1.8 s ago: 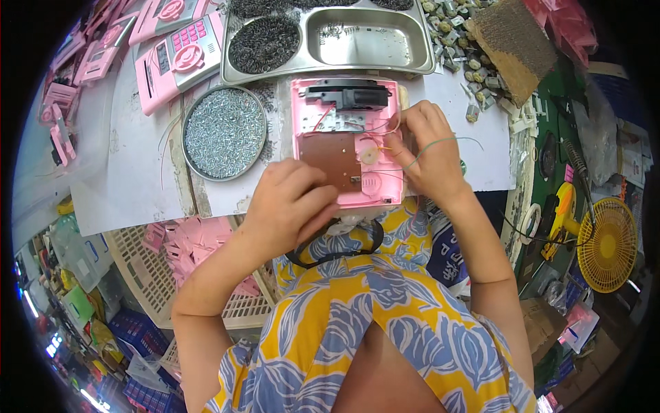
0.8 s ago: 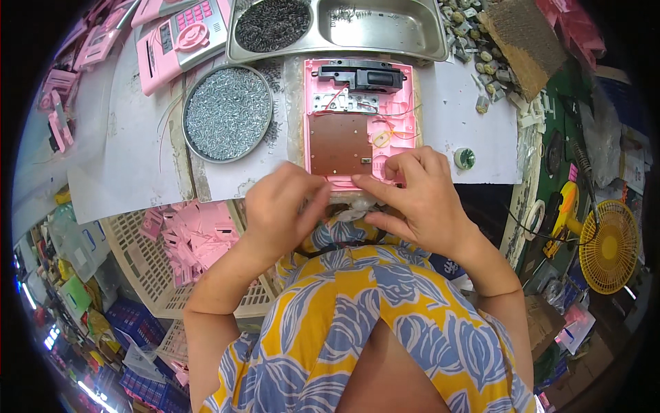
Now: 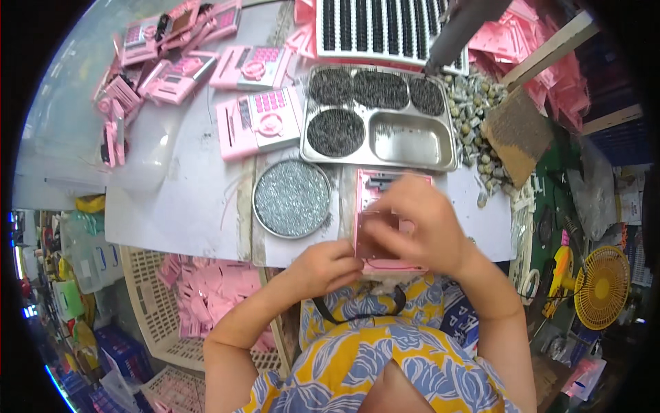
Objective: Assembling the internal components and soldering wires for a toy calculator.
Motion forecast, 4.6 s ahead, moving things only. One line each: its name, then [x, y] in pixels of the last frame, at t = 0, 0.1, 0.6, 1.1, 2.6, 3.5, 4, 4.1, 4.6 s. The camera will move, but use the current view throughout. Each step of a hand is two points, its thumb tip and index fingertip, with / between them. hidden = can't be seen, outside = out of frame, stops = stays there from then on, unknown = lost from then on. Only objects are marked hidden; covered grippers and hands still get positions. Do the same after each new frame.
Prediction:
small round black speaker: hidden hidden hidden [443, 57] [413, 250] stops
white plastic latch: hidden hidden hidden hidden hidden [523, 214] [438, 238] [432, 245] [477, 245]
small metal coil spring: hidden hidden hidden hidden hidden hidden [407, 239] [407, 242] [458, 243]
left hand: [357, 277]/[359, 267] [356, 276]/[358, 266] [359, 281]/[364, 270] [358, 282]/[362, 272] [351, 277]/[358, 265] [399, 133]/[394, 125] [395, 243]/[404, 236] [396, 243]/[403, 239] [406, 236]/[399, 225]
right hand: [374, 224]/[375, 210] [345, 154]/[344, 123] [492, 88]/[486, 80] [445, 64]/[446, 59] [500, 206]/[500, 199] [520, 226]/[528, 216] [443, 254]/[447, 231] [439, 257]/[440, 237] [477, 257]/[478, 239]

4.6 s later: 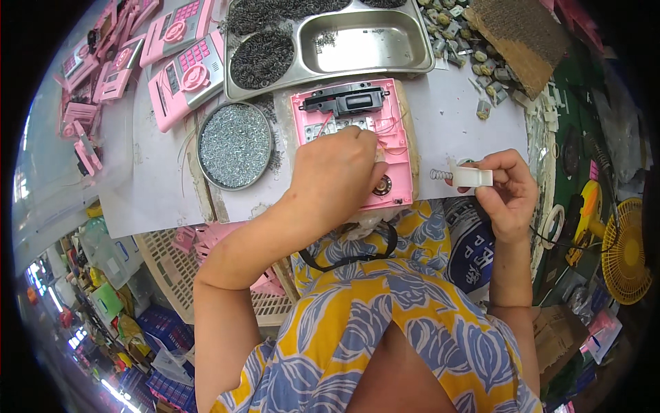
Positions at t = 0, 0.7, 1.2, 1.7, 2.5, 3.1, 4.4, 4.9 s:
white plastic latch: [470, 178] [432, 113] [394, 154] stops
small metal coil spring: [439, 174] [405, 108] [370, 156] hidden hidden [369, 157] stops
small metal solenoid: hidden hidden hidden hidden [445, 143] [512, 139] [465, 169] [430, 196]
left hand: [379, 164]/[367, 152] [365, 183]/[372, 171] [361, 185]/[369, 174] [362, 185]/[367, 174] [427, 150]/[429, 130] [475, 25]/[470, 15] [388, 206]/[392, 195] [406, 210]/[401, 181]
right hand: [476, 191]/[477, 166] [438, 122]/[436, 103] [415, 162]/[409, 143] [410, 173]/[405, 154] [446, 161]/[456, 135] [515, 154]/[506, 119] [475, 179]/[467, 152] [429, 214]/[422, 173]

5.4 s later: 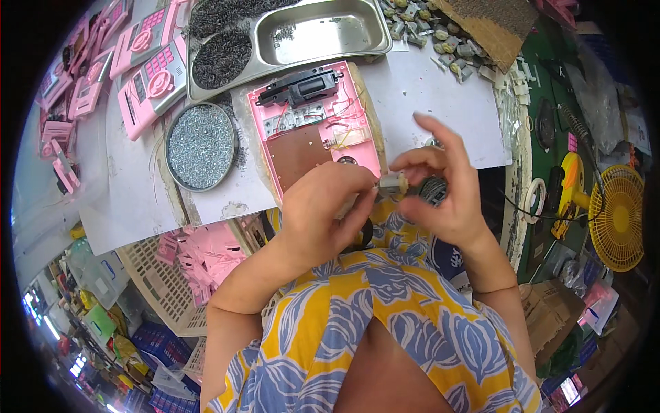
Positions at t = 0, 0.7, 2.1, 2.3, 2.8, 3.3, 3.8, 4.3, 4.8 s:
small metal solenoid: [392, 185] [382, 196] [345, 108] [339, 108] hidden hidden hidden hidden hidden
left hand: [370, 194]/[367, 176] [358, 200]/[355, 189] [289, 126]/[280, 122] [295, 115]/[285, 111] [314, 137]/[306, 113] [295, 130]/[288, 125] [265, 120]/[235, 91] [255, 112]/[219, 84] [297, 124]/[295, 106]
right hand: [390, 200]/[395, 145] [383, 209]/[386, 187] [358, 114]/[357, 98] [357, 111]/[354, 95] [333, 115]/[333, 105] [328, 120]/[315, 106] [322, 129]/[329, 124] [298, 119]/[312, 116] [308, 126]/[316, 119]

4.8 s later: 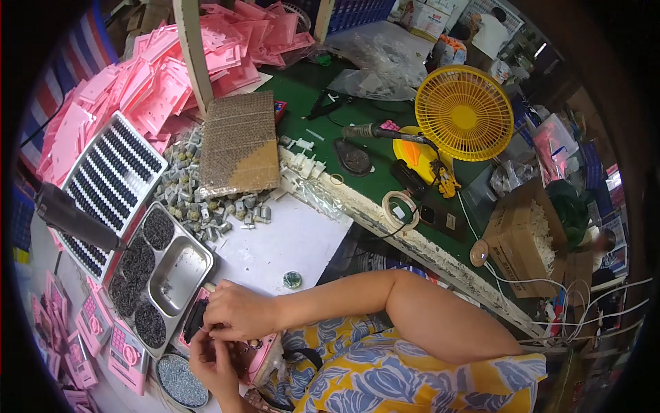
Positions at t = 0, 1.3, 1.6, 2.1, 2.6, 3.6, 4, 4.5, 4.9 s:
black soldering iron: [394, 134] [349, 196] [287, 286] [278, 294] [279, 293] [273, 290] stops
left hand: [214, 337]/[205, 327] [225, 324]/[218, 324] [228, 325]/[221, 325] [229, 324]/[221, 325] [228, 324]/[221, 324] [227, 320]/[220, 318] stops
right hand: [217, 336]/[217, 329] [372, 191]/[354, 185] [285, 291]/[276, 275] [277, 302]/[267, 286] [278, 301]/[268, 287] [271, 298]/[260, 283] stops

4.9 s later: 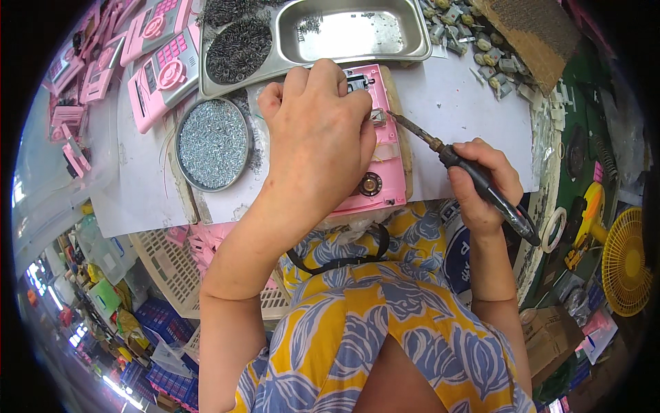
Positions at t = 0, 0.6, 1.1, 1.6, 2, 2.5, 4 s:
black soldering iron: [469, 173] [472, 169] [492, 147] [394, 102] [390, 107] [384, 112] [424, 166]
left hand: [365, 123]/[359, 113] [373, 133]/[361, 108] [311, 121]/[305, 114] [336, 126]/[334, 121] [343, 124]/[338, 122] [338, 130]/[334, 125] [326, 115]/[313, 117]
right hand: [445, 170]/[456, 147] [451, 167]/[462, 142] [480, 145]/[490, 116] [363, 107]/[354, 54] [355, 118]/[345, 58] [355, 118]/[339, 70] [401, 169]/[400, 142]

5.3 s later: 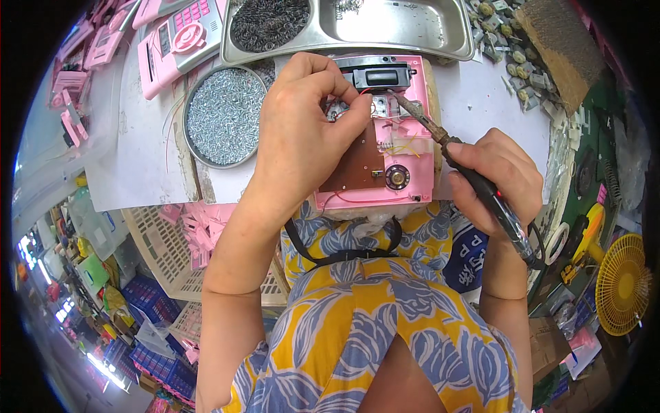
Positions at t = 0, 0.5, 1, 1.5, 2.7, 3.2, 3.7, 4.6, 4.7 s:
black soldering iron: [471, 173] [473, 173] [469, 173] [471, 173] [461, 166] [462, 167] [468, 173] [485, 177] [487, 176]
left hand: [360, 100]/[344, 99] [361, 102]/[344, 99] [354, 94]/[340, 94] [346, 113]/[345, 103] [360, 103]/[354, 104] stops
right hand: [450, 171]/[454, 144] [451, 171]/[454, 145] [447, 167]/[448, 141] [445, 167]/[451, 139] [429, 158]/[435, 130] [434, 156]/[432, 133] [440, 163]/[443, 137] [461, 170]/[471, 143] [464, 169]/[474, 143]

